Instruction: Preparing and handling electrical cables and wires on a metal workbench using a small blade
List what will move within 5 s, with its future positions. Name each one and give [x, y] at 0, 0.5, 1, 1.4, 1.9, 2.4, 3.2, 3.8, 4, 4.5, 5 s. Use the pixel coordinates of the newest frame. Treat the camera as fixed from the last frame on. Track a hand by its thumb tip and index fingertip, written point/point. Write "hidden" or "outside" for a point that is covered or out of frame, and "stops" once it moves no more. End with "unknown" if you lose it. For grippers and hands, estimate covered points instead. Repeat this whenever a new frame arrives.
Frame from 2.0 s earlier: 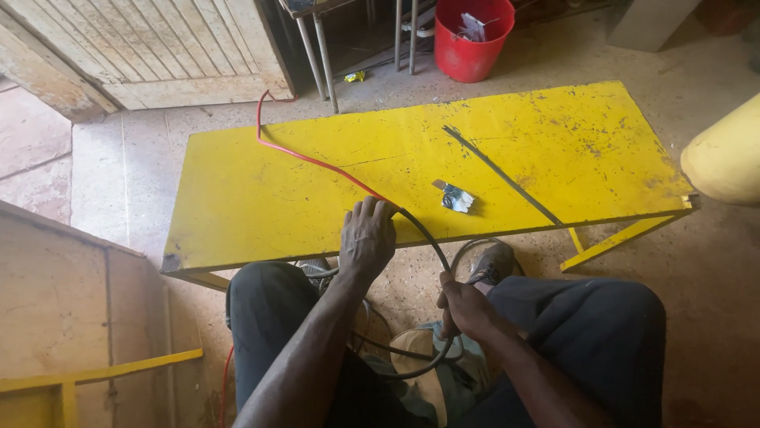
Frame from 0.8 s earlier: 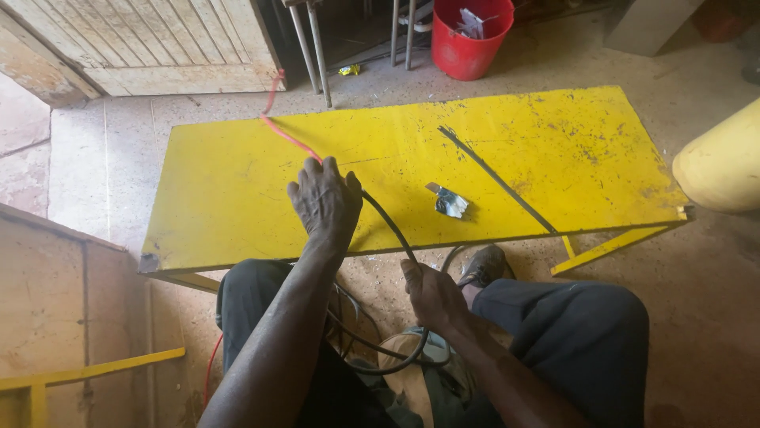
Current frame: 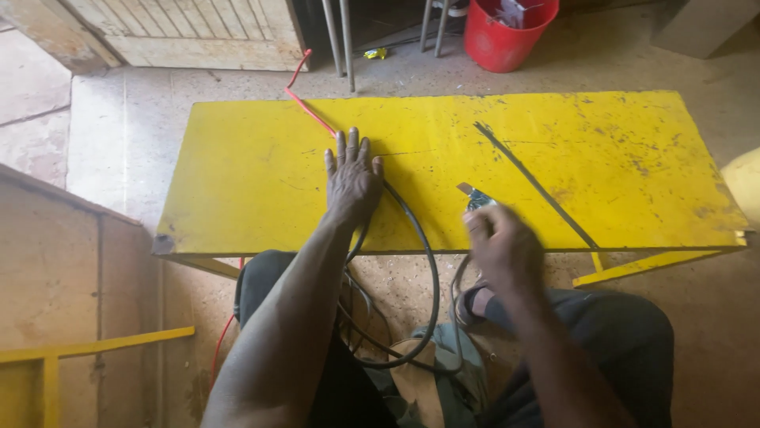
black cable with red inner wire: [397, 197] [397, 199] [400, 203] [404, 201] [406, 204] [406, 203] [409, 205] [409, 207] [410, 207] stops
small blade with wrapped handle: [477, 199] [468, 186] [429, 217] [439, 210] [419, 215] [417, 215] [420, 216] [425, 227] [426, 227] [427, 232] [429, 237]
left hand: [381, 159]/[367, 141] [389, 168]/[381, 157] [388, 170]/[384, 161] [391, 172]/[392, 173] [393, 172]/[394, 174] [395, 171]/[393, 175] [400, 172]/[394, 178] stops
right hand: [469, 217]/[476, 224] [464, 198]/[466, 194] [429, 192]/[422, 198] [434, 185]/[434, 194] [411, 193]/[412, 201] [411, 191]/[411, 198] [412, 201]/[414, 207] [414, 205]/[418, 213] [416, 207]/[419, 215] [415, 212]/[418, 219] [416, 218]/[420, 225]

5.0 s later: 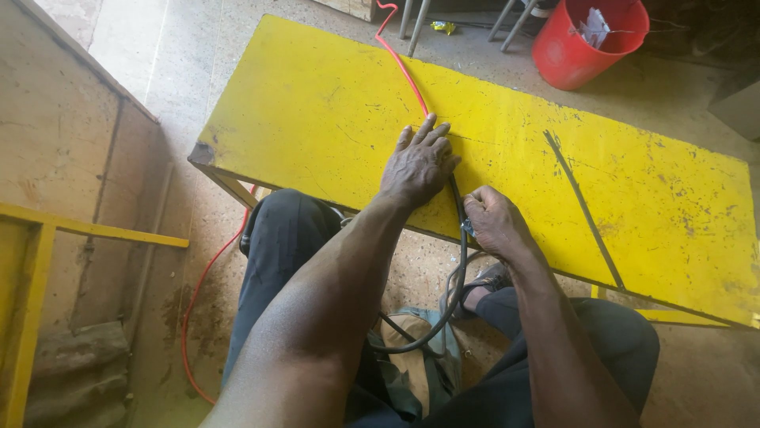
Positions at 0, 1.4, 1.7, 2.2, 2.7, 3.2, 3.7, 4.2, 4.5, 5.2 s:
black cable with red inner wire: [457, 196] [457, 197] [456, 198] [456, 202] [457, 205] [456, 207] [454, 207] [460, 210] [466, 205] [498, 207]
small blade with wrapped handle: [468, 226] [465, 254] [464, 260] [462, 279] hidden hidden hidden hidden hidden hidden
left hand: [462, 159]/[450, 157] [460, 158]/[451, 156] [461, 158]/[451, 157] [460, 158]/[450, 155] [459, 160]/[450, 156] [458, 157]/[451, 158] [457, 156]/[447, 164] [457, 156]/[449, 158] [463, 157]/[455, 157] [462, 231]/[490, 183]
right hand: [463, 204]/[462, 212] [470, 231]/[468, 232] [468, 237]/[466, 238] [468, 254]/[465, 255] [464, 271]/[462, 272] [461, 282]/[457, 295] [452, 305]/[445, 307] [422, 344]/[416, 359] [492, 308]/[486, 314] [515, 188]/[514, 173]

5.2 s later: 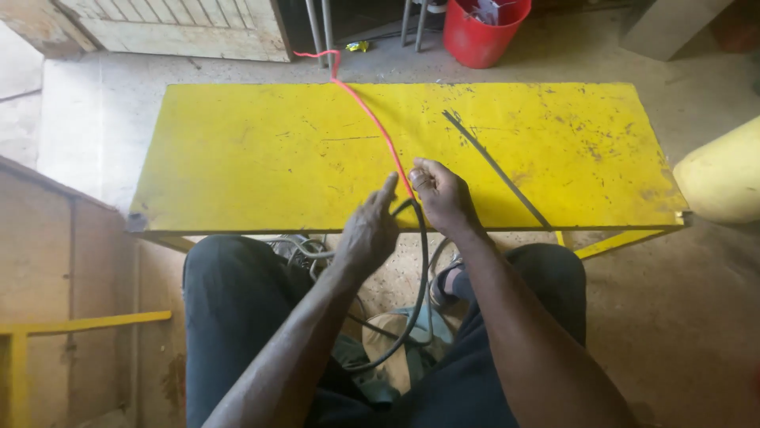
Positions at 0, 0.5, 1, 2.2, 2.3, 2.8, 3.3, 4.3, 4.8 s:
black cable with red inner wire: [410, 196] [402, 259] [405, 246] [397, 257] [393, 261] [397, 257] [377, 247] [430, 282] [394, 262]
left hand: [388, 227]/[394, 177] [415, 309]/[402, 308] [423, 298]/[414, 305] [388, 288]/[404, 318] [382, 282]/[394, 295] [387, 276]/[389, 284] [322, 306]/[305, 298] [394, 318]/[394, 348] [388, 303]/[387, 320]
right hand: [415, 174]/[415, 162] [400, 229]/[382, 244] [403, 236]/[382, 250] [391, 237]/[374, 234] [390, 248]/[372, 247] [404, 258]/[385, 285] [381, 271]/[378, 313] [445, 248]/[413, 241] [400, 274]/[381, 304]

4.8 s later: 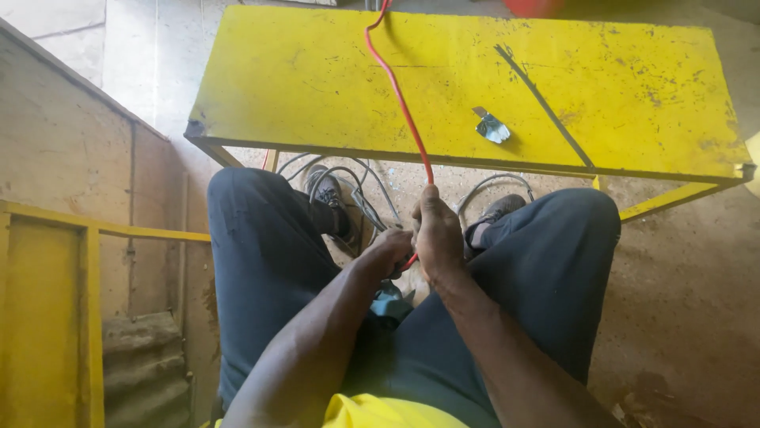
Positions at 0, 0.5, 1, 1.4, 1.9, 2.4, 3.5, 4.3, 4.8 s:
black cable with red inner wire: [430, 184] [466, 161] [474, 163] [469, 159] [413, 160] [398, 160] [391, 163] [431, 171] [415, 159]
long hacksaw blade: [544, 105] [544, 105] [544, 105] [544, 105] [539, 87] [568, 99] [382, 134] [492, 111] [417, 147]
left hand: [417, 231]/[415, 246] [415, 253]/[411, 268] [431, 253]/[415, 252] [429, 231]/[410, 248] [402, 182]/[384, 202] [384, 183]/[375, 183] [382, 181]/[375, 189] [423, 179]/[410, 199] [406, 158]/[391, 174]
right hand: [437, 186]/[415, 215] [469, 164]/[442, 190] [457, 158]/[441, 168] [445, 163]/[449, 160] [558, 124]/[566, 125] [555, 133]/[561, 144] [416, 191]/[415, 175] [516, 200]/[523, 186] [443, 215]/[451, 188]

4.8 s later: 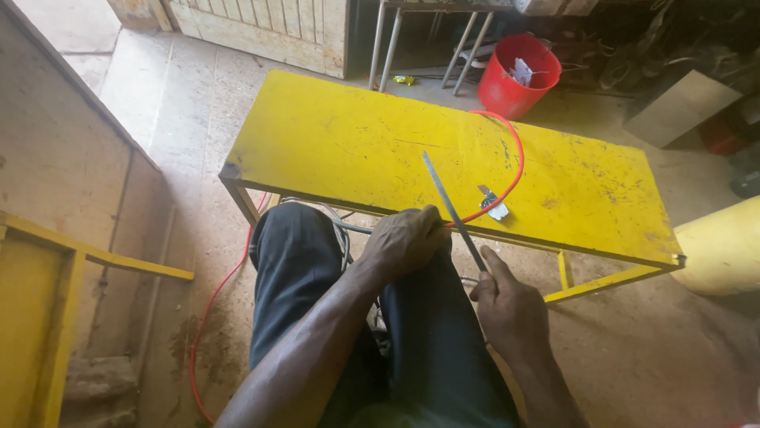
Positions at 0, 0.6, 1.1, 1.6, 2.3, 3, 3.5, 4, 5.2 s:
black cable with red inner wire: [454, 224] [446, 203] [449, 208] [447, 206] [451, 202] [447, 205] [453, 206] [450, 209] [441, 205]
long hacksaw blade: [455, 214] [447, 200] [435, 190] [435, 185] [425, 176] [433, 187] [430, 175] [428, 179] [444, 203]
left hand: [447, 222]/[429, 233] [431, 210]/[425, 213] [435, 211]/[424, 214] [436, 216]/[427, 219] [435, 214]/[425, 220] [434, 213]/[428, 215] [437, 216]/[431, 217] [431, 219]/[427, 220] [437, 217]/[434, 211]
right hand: [478, 274]/[482, 251] [477, 264]/[468, 238] [459, 250]/[454, 223] [460, 256]/[455, 223] [447, 233]/[442, 205] [455, 254]/[452, 220] [448, 230]/[442, 204] [441, 220]/[441, 198] [470, 280]/[465, 246]

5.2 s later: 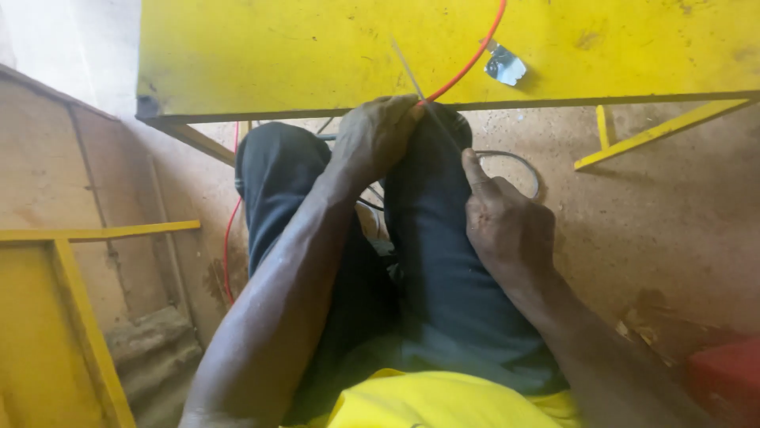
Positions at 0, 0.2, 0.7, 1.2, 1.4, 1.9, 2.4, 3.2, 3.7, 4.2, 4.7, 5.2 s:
black cable with red inner wire: [432, 97] [445, 98] [450, 98] [454, 101] [436, 110] [460, 109] [442, 104] [443, 96] [443, 101] [448, 112] [445, 108] [443, 107]
long hacksaw blade: [425, 102] [385, 66] [393, 61] [402, 72] [423, 106] [406, 81] [432, 107] [401, 71] [402, 78] [412, 92] [427, 103] [430, 101]
left hand: [427, 116]/[425, 107] [423, 119]/[420, 110] [422, 121]/[417, 125] [423, 121]/[419, 126] [425, 112]/[422, 124] [440, 125]/[435, 121] [429, 116]/[428, 111] [430, 113]/[427, 110] [428, 117]/[425, 120] [430, 124]/[427, 124] [433, 116]/[431, 112] [435, 118]/[434, 113]
right hand: [481, 195]/[468, 151] [437, 135]/[426, 95] [432, 120]/[427, 86] [430, 121]/[432, 88] [478, 188]/[461, 143] [452, 149]/[433, 110] [487, 195]/[476, 156] [454, 152]/[440, 109] [453, 159]/[439, 111] [468, 178]/[456, 130] [475, 191]/[459, 146] [482, 194]/[470, 147]

